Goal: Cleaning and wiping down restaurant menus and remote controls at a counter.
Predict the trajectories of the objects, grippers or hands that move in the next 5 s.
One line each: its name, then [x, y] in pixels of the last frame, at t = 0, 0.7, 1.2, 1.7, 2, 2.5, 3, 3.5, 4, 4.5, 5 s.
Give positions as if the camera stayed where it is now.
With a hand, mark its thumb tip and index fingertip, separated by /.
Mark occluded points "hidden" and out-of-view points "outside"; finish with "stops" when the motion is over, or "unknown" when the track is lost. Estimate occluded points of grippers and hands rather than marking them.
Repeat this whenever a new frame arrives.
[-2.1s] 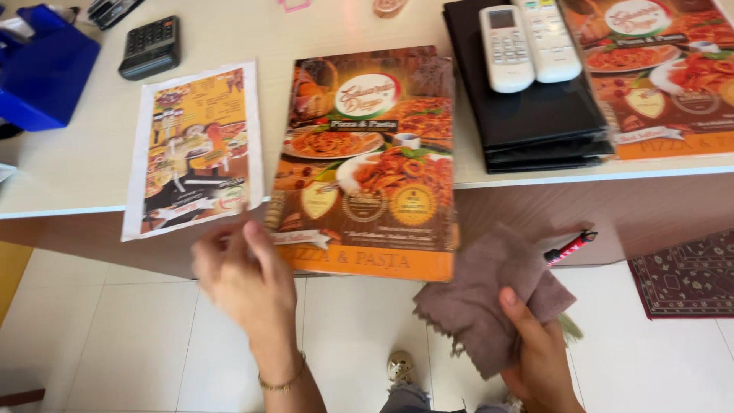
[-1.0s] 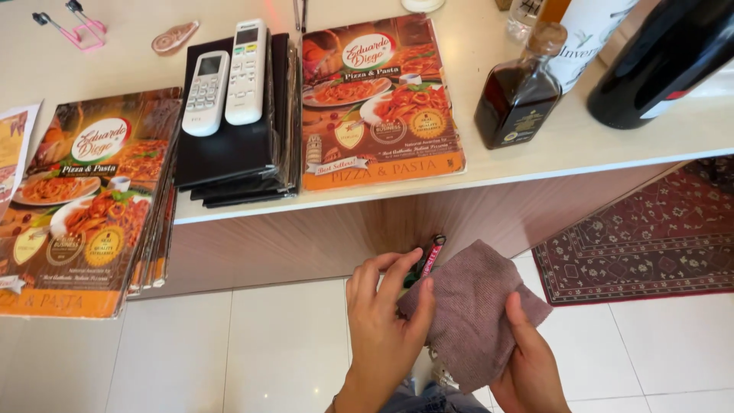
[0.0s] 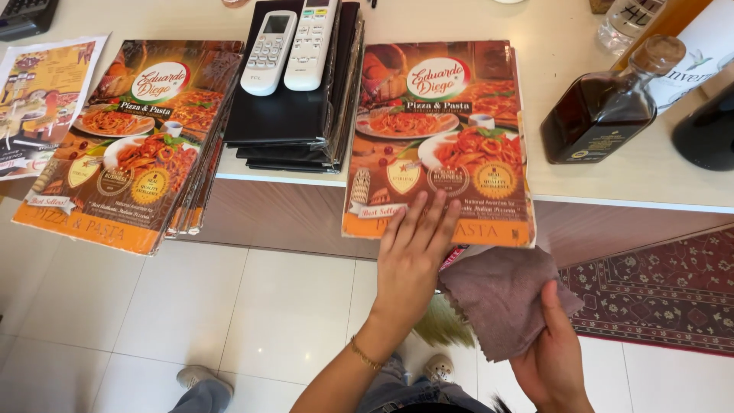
mauve cleaning cloth: [505, 298] [559, 323] [609, 391] outside outside outside outside [518, 336] [458, 336] outside outside
orange pizza and pasta menu: [438, 138] [439, 251] [466, 322] [479, 361] [434, 361] [446, 364] [463, 383] [479, 387] [489, 411] [453, 392] [427, 369]
left hand: [438, 240]/[453, 199] [450, 393]/[463, 373] outside/[369, 357] outside outside/[380, 412] outside/[418, 407] outside/[431, 411] outside outside outside/[410, 412] outside/[396, 393]
right hand: [554, 287]/[514, 268] [534, 332]/[509, 304] outside/[549, 377] outside outside outside outside [510, 363]/[509, 323] [463, 368]/[442, 331] outside outside

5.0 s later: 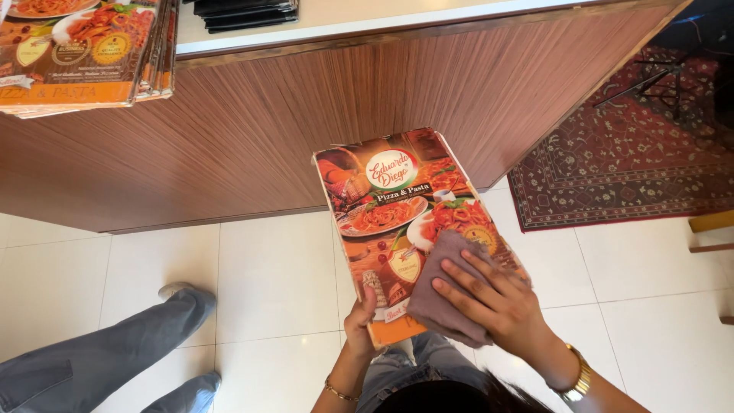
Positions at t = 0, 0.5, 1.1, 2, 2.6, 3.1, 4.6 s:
mauve cleaning cloth: [454, 287] [554, 258] [583, 231] [404, 216] [470, 273] [524, 238] [519, 266]
orange pizza and pasta menu: [415, 229] [450, 231] [444, 236] [463, 259] [410, 231] [426, 237] [405, 227]
left hand: [367, 287]/[390, 268] [351, 245]/[334, 225] [366, 279]/[376, 265] [398, 320]/[400, 297] [354, 307]/[361, 281] [360, 310]/[370, 285] [349, 287]/[362, 244]
right hand: [454, 312]/[431, 285] [510, 253]/[526, 211] [582, 233]/[587, 218] [400, 250]/[383, 209] [465, 302]/[452, 281] [504, 250]/[504, 222] [499, 260]/[507, 239]

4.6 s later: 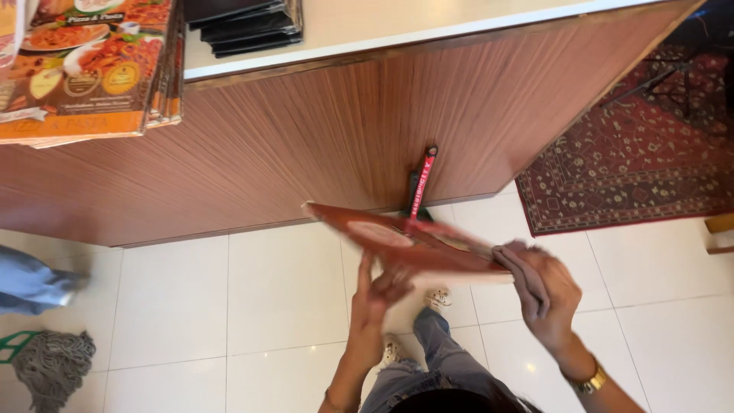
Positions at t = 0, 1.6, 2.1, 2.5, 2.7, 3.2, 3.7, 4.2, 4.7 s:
mauve cleaning cloth: [523, 275] [415, 216] [250, 140] [299, 162] [232, 159] [222, 146] [299, 204] [376, 220] [495, 208]
orange pizza and pasta menu: [407, 241] [283, 168] [149, 100] [156, 83] [138, 80] [133, 65] stops
left hand: [354, 303]/[366, 258] [187, 289]/[191, 265] [7, 129]/[34, 137] [15, 117]/[25, 130] [62, 147]/[29, 120] [104, 158]/[35, 114] [204, 220]/[191, 200] [307, 214]/[303, 190] [450, 213]/[451, 188]
right hand: [503, 270]/[509, 249] [382, 264]/[388, 222] [223, 136]/[244, 115] [267, 190]/[307, 156] [190, 182]/[232, 135] [196, 148]/[222, 116] [311, 197]/[321, 190] [397, 213]/[388, 205] [531, 199]/[498, 190]

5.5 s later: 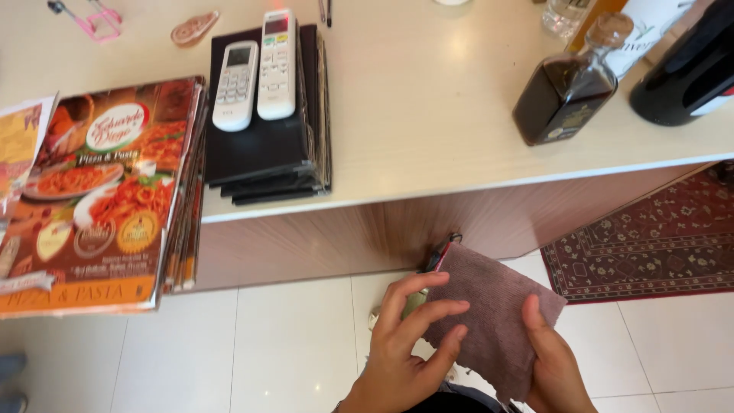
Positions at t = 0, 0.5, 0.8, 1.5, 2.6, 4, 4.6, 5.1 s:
mauve cleaning cloth: [493, 314] [485, 248] [498, 213] [434, 131] [541, 167] [475, 106] [617, 138] [519, 158]
small square dark bottle with cork: [564, 94] [564, 94] [564, 94] [564, 94] [508, 94] [378, 93] [405, 87] [448, 72]
left hand: [462, 331]/[462, 308] [441, 224]/[442, 201] [441, 195]/[442, 174] [374, 197]/[372, 153] [525, 131]/[497, 86] [409, 126]/[366, 97] [430, 124]/[389, 95] [464, 112]/[426, 74]
right hand: [536, 301]/[494, 290] [531, 233]/[489, 228] [541, 196]/[505, 193] [399, 162]/[402, 117] [521, 200]/[516, 170] [450, 130]/[441, 89] [611, 150]/[614, 109] [479, 181]/[491, 151]

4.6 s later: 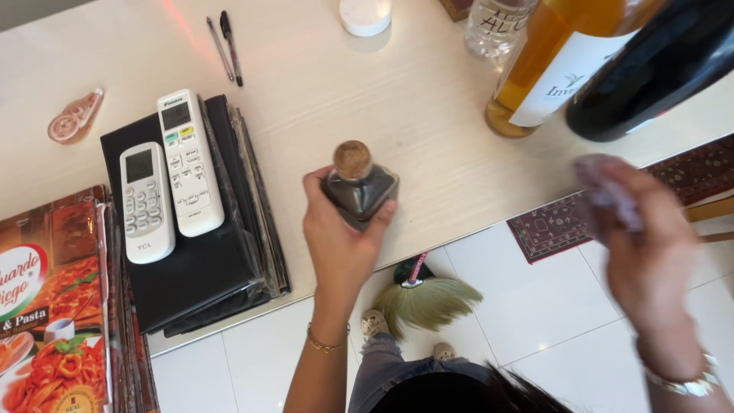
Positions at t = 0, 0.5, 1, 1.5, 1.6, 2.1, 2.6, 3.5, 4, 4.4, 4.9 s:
mauve cleaning cloth: [608, 197] [498, 213] [486, 214] [444, 227] [416, 209] [341, 133] [342, 63] [435, 218] [353, 220] [352, 206] [392, 211]
small square dark bottle with cork: [359, 190] [406, 156] [439, 128] [462, 110] stops
short white TCL remote: [146, 202] [146, 202] [146, 202] [146, 202] [146, 202] [146, 202] [146, 202] [146, 202] [146, 202] [121, 188] [292, 258]
left hand: [394, 200]/[338, 172] [429, 172]/[375, 136] [457, 154]/[394, 103] [465, 159]/[383, 98] [444, 162]/[368, 109] [302, 198]/[251, 147] [266, 312]/[211, 267] [215, 364]/[190, 337] [163, 236]/[86, 225] [143, 223]/[91, 209] [248, 330]/[278, 277]
right hand: [600, 206]/[601, 169] [460, 243]/[467, 209] [450, 242]/[452, 209] [406, 270]/[394, 236] [388, 268]/[378, 224] [302, 172]/[312, 110] [292, 80]/[310, 33] [419, 273]/[391, 229] [318, 246]/[300, 204] [312, 228]/[301, 185] [361, 228]/[360, 202]

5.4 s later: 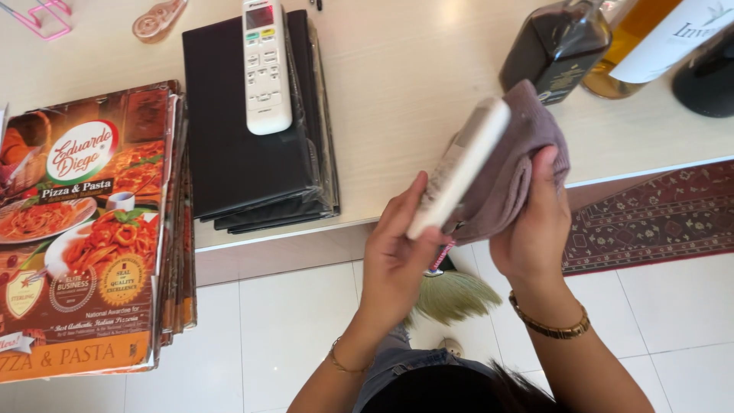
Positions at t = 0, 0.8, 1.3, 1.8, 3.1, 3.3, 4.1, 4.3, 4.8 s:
mauve cleaning cloth: [516, 161] [494, 163] [476, 240] [472, 252] [518, 238] [502, 245] [389, 206] [374, 219] [405, 183]
short white TCL remote: [461, 168] [458, 195] [424, 182] [425, 171] [472, 59] [468, 72] stops
long white remote with green and yellow buttons: [266, 64] [266, 64] [266, 64] [266, 64] [266, 64] [266, 64] [282, 67] [270, 101] [278, 93]
left hand: [437, 227]/[423, 174] [468, 251]/[425, 166] [448, 219]/[427, 173] [428, 199]/[442, 177] [498, 94]/[423, 53] [402, 62]/[352, 32] [326, 112]/[246, 85] [313, 150]/[238, 123] [311, 174]/[247, 122]
right hand: [557, 138]/[525, 113] [507, 151]/[480, 143] [477, 239]/[461, 205] [464, 241]/[459, 213] [557, 214]/[539, 193] [567, 207]/[518, 192] [451, 147]/[393, 135] [431, 143]/[379, 130] [475, 150]/[423, 115]

